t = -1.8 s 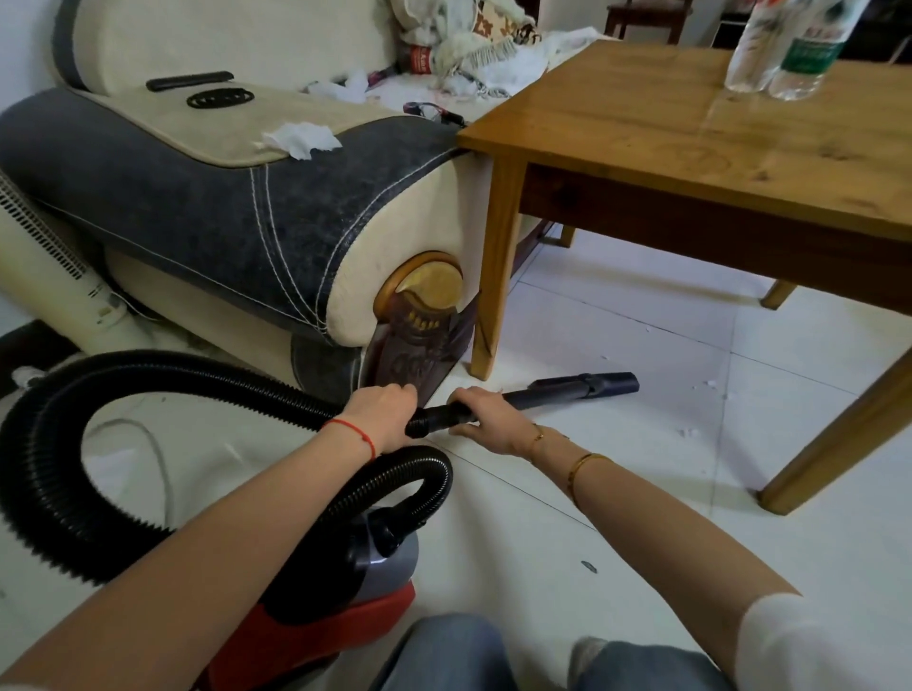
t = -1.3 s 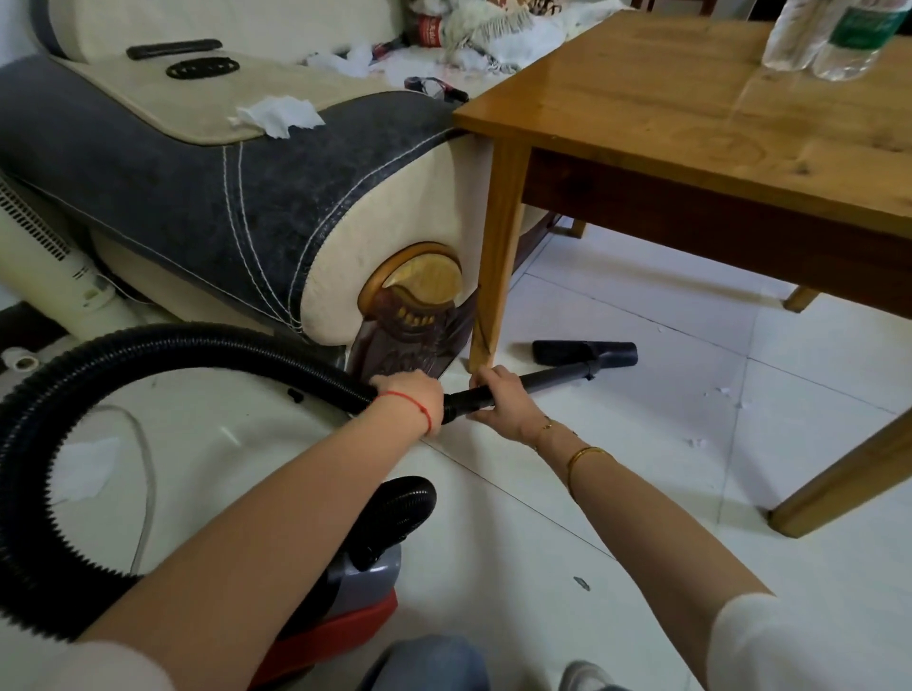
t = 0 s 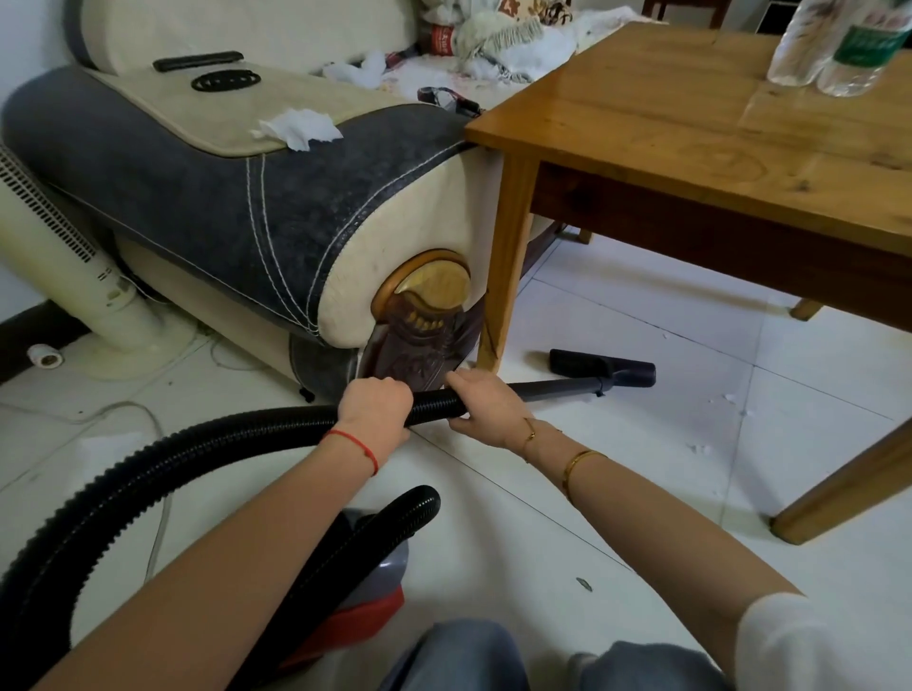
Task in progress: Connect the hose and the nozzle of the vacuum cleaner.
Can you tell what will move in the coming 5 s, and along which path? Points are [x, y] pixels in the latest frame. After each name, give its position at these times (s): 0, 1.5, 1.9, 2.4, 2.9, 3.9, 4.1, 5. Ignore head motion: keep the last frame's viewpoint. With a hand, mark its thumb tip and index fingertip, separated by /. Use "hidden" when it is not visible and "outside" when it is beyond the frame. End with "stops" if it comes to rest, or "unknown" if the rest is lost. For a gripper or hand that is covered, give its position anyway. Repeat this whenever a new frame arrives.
red canister vacuum cleaner with black hose and nozzle: [435, 405] [523, 377] [503, 383] [562, 352] [602, 359] [511, 334] [518, 355] [574, 338]
left hand: [403, 420]/[392, 393] [508, 385]/[501, 364] [493, 391]/[482, 375] [550, 357]/[542, 341] [587, 364]/[579, 348] [491, 339]/[487, 324] [496, 360]/[492, 348] [552, 345]/[548, 334]
right hand: [448, 415]/[449, 394] [529, 383]/[533, 373] [509, 388]/[512, 376] [568, 359]/[574, 349] [608, 365]/[610, 357] [505, 343]/[511, 332] [506, 367]/[516, 350] [572, 346]/[577, 334]

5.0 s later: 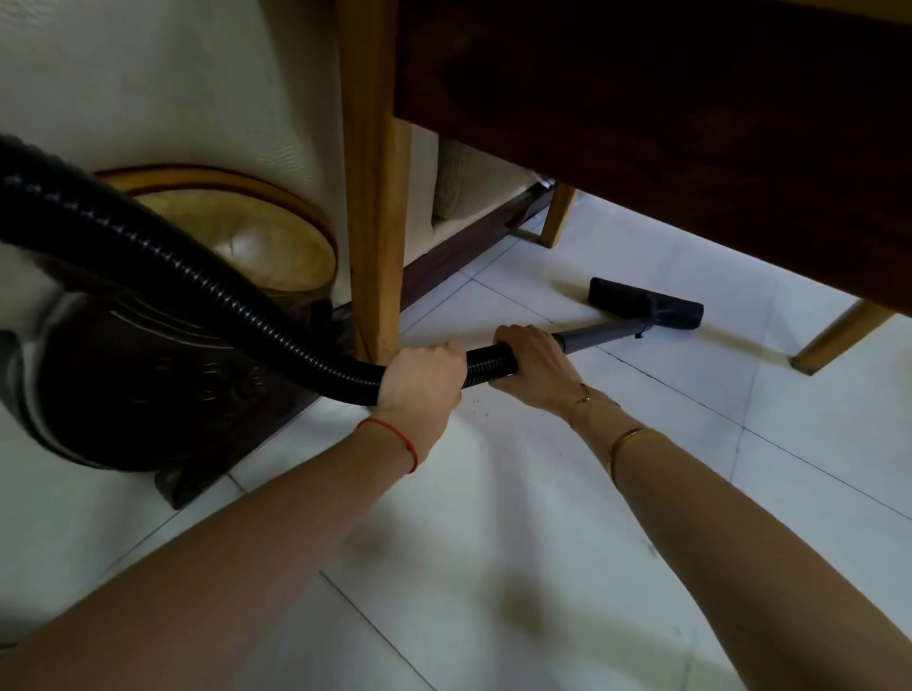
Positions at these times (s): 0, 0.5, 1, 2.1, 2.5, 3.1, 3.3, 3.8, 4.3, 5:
red canister vacuum cleaner with black hose and nozzle: [487, 362] [439, 377] [268, 414] [551, 397] [540, 398] [367, 421] [342, 424] [457, 397] [526, 364] [412, 388]
left hand: [447, 369]/[443, 350] [398, 381]/[395, 353] [237, 418]/[223, 383] [526, 395]/[528, 365] [514, 397]/[514, 371] [342, 424]/[334, 393] [317, 430]/[311, 395] [431, 401]/[421, 378] [494, 372]/[488, 348] [385, 395]/[373, 366]
right hand: [487, 374]/[497, 355] [443, 386]/[459, 377] [267, 423]/[283, 400] [554, 409]/[560, 390] [544, 409]/[546, 390] [377, 428]/[377, 405] [351, 430]/[354, 413] [460, 408]/[457, 388] [525, 369]/[521, 356] [412, 396]/[412, 380]

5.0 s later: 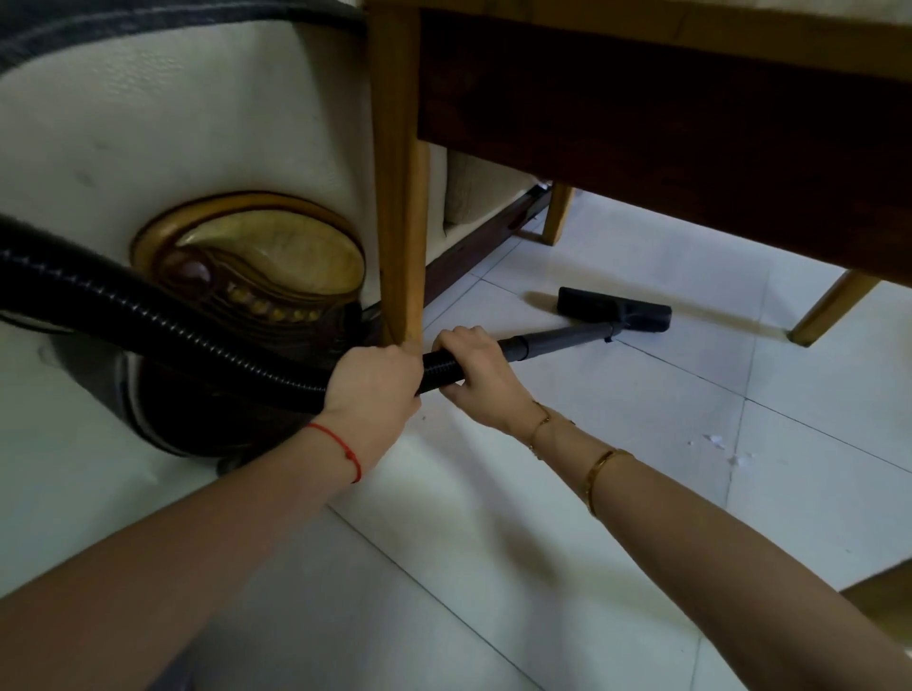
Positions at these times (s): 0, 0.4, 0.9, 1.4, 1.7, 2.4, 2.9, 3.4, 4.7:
red canister vacuum cleaner with black hose and nozzle: [440, 368] [372, 389] [427, 367] [467, 325] [446, 326] [314, 380] [388, 366] [550, 374] [418, 382]
left hand: [419, 373]/[407, 350] [340, 394]/[333, 370] [402, 372]/[392, 351] [442, 334]/[434, 316] [422, 334]/[413, 318] [286, 389]/[275, 355] [365, 369]/[361, 339] [520, 371]/[522, 349] [399, 386]/[393, 361]
right hand: [440, 376]/[440, 362] [371, 394]/[372, 382] [416, 375]/[424, 362] [465, 335]/[468, 328] [445, 335]/[446, 329] [322, 388]/[326, 374] [403, 374]/[406, 357] [559, 384]/[564, 370] [429, 390]/[434, 378]

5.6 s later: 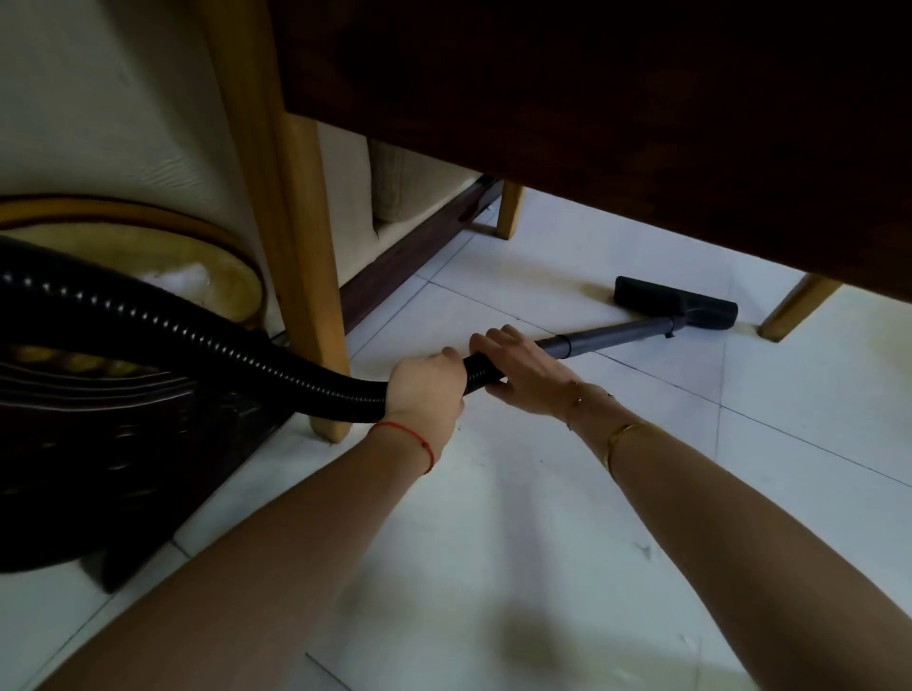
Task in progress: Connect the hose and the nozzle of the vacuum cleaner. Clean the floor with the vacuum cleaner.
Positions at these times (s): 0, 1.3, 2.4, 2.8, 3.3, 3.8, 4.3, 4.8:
red canister vacuum cleaner with black hose and nozzle: [480, 370] [133, 508] [392, 352] [351, 390] [63, 472] hidden hidden hidden
left hand: [450, 381]/[440, 359] [74, 528]/[60, 483] [362, 365]/[348, 341] [319, 403]/[301, 379] outside unknown
right hand: [480, 377]/[470, 354] [160, 511]/[145, 482] [397, 365]/[389, 347] [367, 402]/[354, 383] [116, 537]/[121, 460] unknown

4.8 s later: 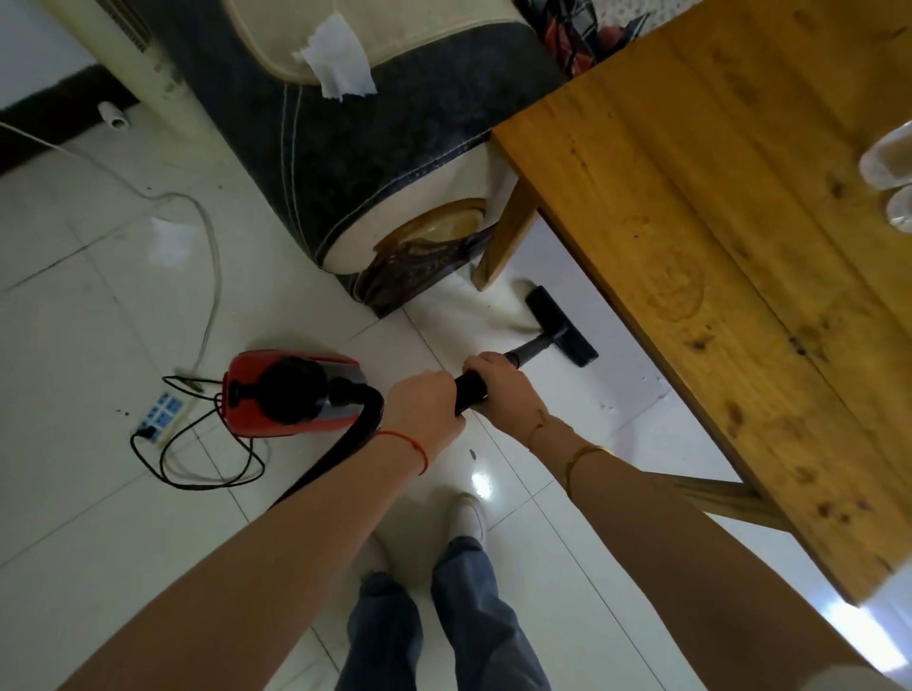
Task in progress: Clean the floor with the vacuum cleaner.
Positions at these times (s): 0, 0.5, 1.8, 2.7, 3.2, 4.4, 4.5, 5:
red canister vacuum cleaner with black hose and nozzle: [469, 389] [357, 465] [390, 416] [402, 616] [570, 582] outside outside outside
left hand: [455, 399]/[445, 386] [340, 493]/[335, 479] [367, 430]/[358, 412] [369, 644]/[367, 637] [550, 595]/[549, 595] outside outside outside
right hand: [465, 400]/[466, 381] [358, 473]/[350, 450] [389, 429]/[389, 410] [410, 617]/[412, 601] [568, 585]/[568, 565] outside outside outside

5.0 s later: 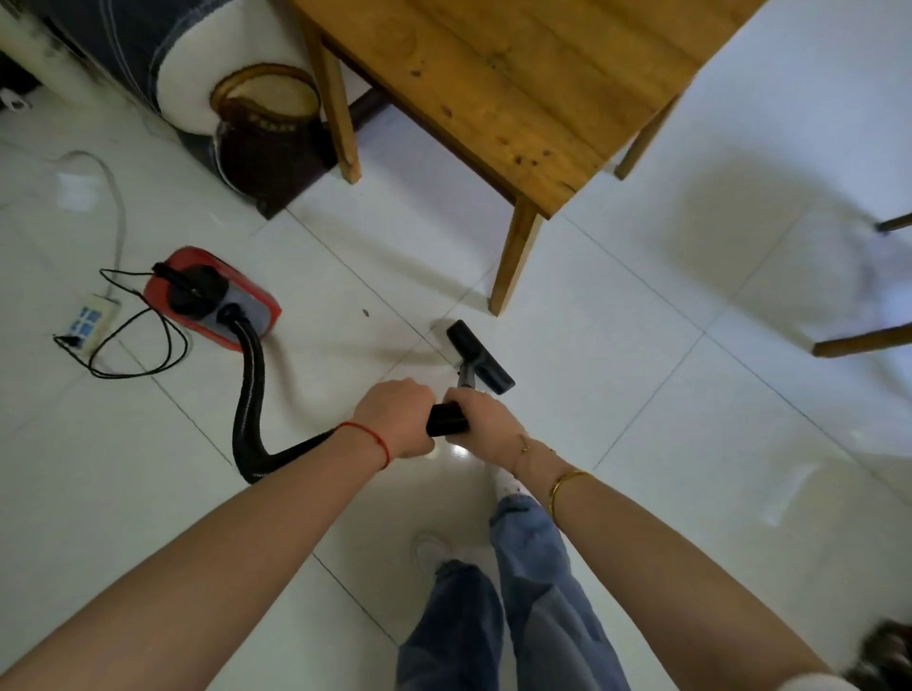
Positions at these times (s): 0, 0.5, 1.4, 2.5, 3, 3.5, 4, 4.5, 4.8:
red canister vacuum cleaner with black hose and nozzle: [446, 419] [552, 405] [707, 243] [648, 323] [682, 204] [683, 180] [683, 274] [714, 306] [727, 244]
left hand: [423, 428]/[420, 421] [536, 412]/[535, 404] [702, 248]/[694, 243] [655, 333]/[646, 330] [690, 210]/[683, 209] [691, 185]/[683, 184] [699, 284]/[684, 286] [734, 319]/[720, 320] [745, 253]/[728, 255]
right hand: [450, 431]/[448, 418] [546, 419]/[545, 405] [695, 261]/[693, 251] [642, 331]/[639, 323] [675, 218]/[671, 211] [675, 200]/[667, 189] [682, 286]/[670, 278] [708, 315]/[695, 308] [720, 255]/[712, 248]

